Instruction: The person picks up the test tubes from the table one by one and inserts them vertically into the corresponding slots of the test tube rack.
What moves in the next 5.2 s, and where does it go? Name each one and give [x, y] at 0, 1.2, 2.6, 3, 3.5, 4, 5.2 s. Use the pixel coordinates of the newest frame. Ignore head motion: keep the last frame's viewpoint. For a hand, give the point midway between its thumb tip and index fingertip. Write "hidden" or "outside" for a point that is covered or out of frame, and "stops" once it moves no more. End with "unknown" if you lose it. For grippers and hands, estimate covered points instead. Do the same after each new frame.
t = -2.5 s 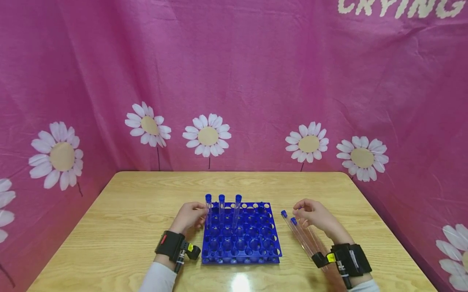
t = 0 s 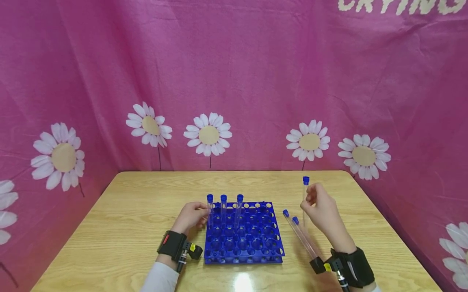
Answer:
clear test tube with blue cap: [305, 203] [256, 204] [250, 210] stops
right hand: [306, 196] [260, 199] [252, 207] [254, 206] [275, 195] [290, 200] [302, 221]

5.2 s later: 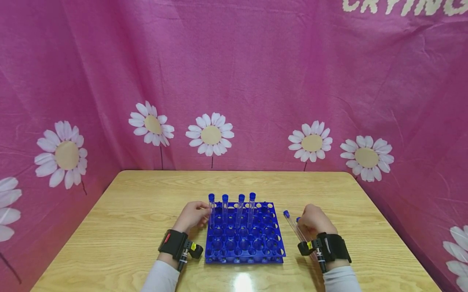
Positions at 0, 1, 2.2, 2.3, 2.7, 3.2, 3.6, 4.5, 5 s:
clear test tube with blue cap: [311, 241] [314, 231] [297, 210] [294, 209] [277, 207] [266, 208] [264, 210] stops
right hand: [304, 222] [305, 210] [296, 189] [294, 188] [282, 190] [272, 192] [268, 196] [268, 197] [279, 191]

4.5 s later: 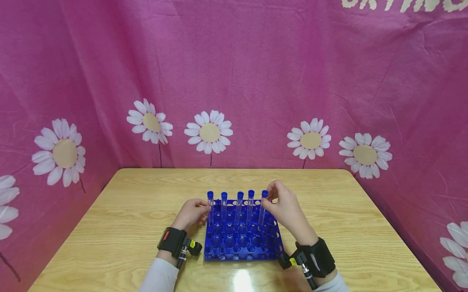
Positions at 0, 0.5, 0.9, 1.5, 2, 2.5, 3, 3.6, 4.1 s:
clear test tube with blue cap: [298, 232] [298, 232] [298, 232] [298, 232] [298, 231] [298, 229] [299, 219] [293, 202] [280, 202]
right hand: [267, 195] [278, 189] [285, 189] [288, 207] [290, 214] [290, 212] [292, 199] [293, 184] [285, 186]

